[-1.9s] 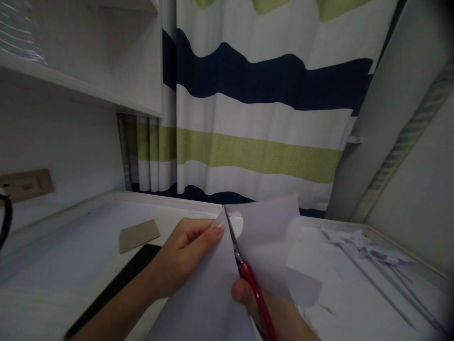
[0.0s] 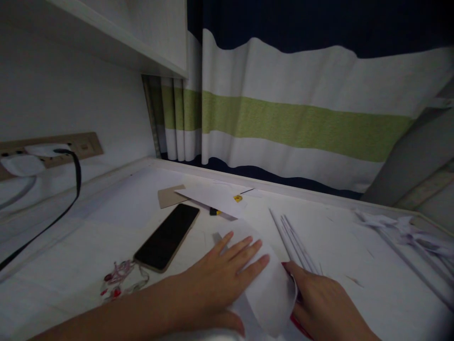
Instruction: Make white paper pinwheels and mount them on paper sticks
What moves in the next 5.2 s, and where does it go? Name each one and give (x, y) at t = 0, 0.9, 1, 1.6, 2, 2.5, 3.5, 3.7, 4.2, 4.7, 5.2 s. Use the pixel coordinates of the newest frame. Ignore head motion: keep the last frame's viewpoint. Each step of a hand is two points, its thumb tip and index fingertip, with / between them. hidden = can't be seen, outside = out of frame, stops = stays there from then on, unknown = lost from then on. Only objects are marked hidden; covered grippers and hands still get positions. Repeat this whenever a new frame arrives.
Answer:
red-handled scissors: (298, 324) (273, 286) (271, 285) (265, 265) (260, 251) stops
wide white paper strip: (264, 282) (245, 231) (245, 234) (246, 241) (248, 279) (251, 286) (239, 337) (240, 335) outside (254, 338) (254, 326)
left hand: (249, 336)/(272, 266) (236, 227)/(237, 219) (239, 233)/(239, 222) (240, 242)/(233, 224) (230, 232)/(232, 227) (226, 267)/(223, 266) (242, 281)/(246, 294) (247, 276)/(246, 308) (262, 314)/(259, 328) (269, 295)/(269, 298) (260, 271)/(260, 277)
right hand: (299, 295)/(284, 281) (273, 270)/(267, 264) (273, 270)/(265, 265) (288, 257)/(282, 253) (299, 274)/(293, 272) (304, 276)/(299, 271) (303, 326)/(281, 306) (304, 327)/(282, 310) (298, 316)/(282, 306) (282, 286)/(294, 250) (260, 271)/(265, 230)

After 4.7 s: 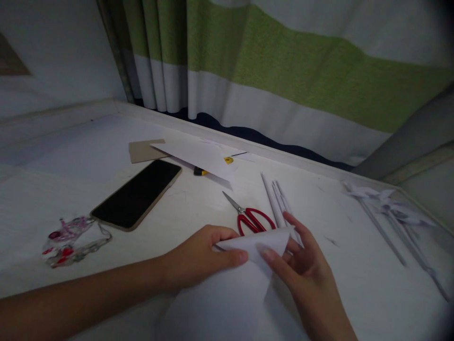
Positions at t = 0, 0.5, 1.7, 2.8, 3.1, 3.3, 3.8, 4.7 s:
wide white paper strip: (227, 298) (229, 289) (231, 286) (262, 307) (262, 308) (262, 308) (262, 304) (257, 304)
left hand: (250, 258)/(249, 259) (243, 234)/(242, 240) (243, 241)/(236, 251) (240, 232)/(240, 234) (242, 232)/(242, 234) (239, 230)/(237, 234) (239, 231)/(237, 228) (238, 228)/(232, 234)
right hand: (267, 249)/(284, 214) (243, 234)/(254, 191) (248, 207)/(245, 216) (235, 241)/(228, 249) (237, 242)/(227, 245) (236, 242)/(226, 246) (238, 240)/(231, 248) (236, 238)/(236, 245)

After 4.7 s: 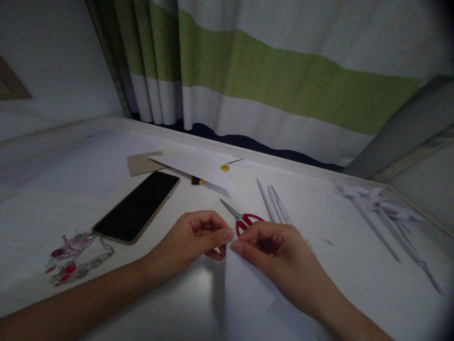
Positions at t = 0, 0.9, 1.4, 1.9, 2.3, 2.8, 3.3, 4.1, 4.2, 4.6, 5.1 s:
red-handled scissors: (241, 220) (241, 220) (241, 220) (241, 220) (241, 220) (241, 220) (241, 220) (241, 220) (248, 222) (249, 225) (252, 244)
wide white paper strip: (255, 305) (253, 298) (262, 292) (265, 285) (265, 287) (263, 291) (269, 258) (211, 185) (195, 171) (201, 184) (224, 174)
left hand: (236, 234)/(230, 240) (239, 246)/(232, 252) (242, 254)/(232, 261) (244, 257)/(232, 264) (242, 259)/(233, 269) (245, 271)/(238, 285) (232, 232)/(223, 240) (196, 188)/(187, 216) (190, 182)/(184, 212) (208, 195)/(203, 224) (194, 194)/(196, 223)
right hand: (234, 244)/(235, 251) (239, 231)/(242, 237) (250, 214)/(251, 222) (258, 205)/(260, 214) (258, 204)/(259, 213) (265, 205)/(269, 212) (254, 224)/(254, 230) (268, 209)/(264, 207) (257, 221)/(257, 221) (254, 230)/(256, 231) (244, 259)/(235, 235)

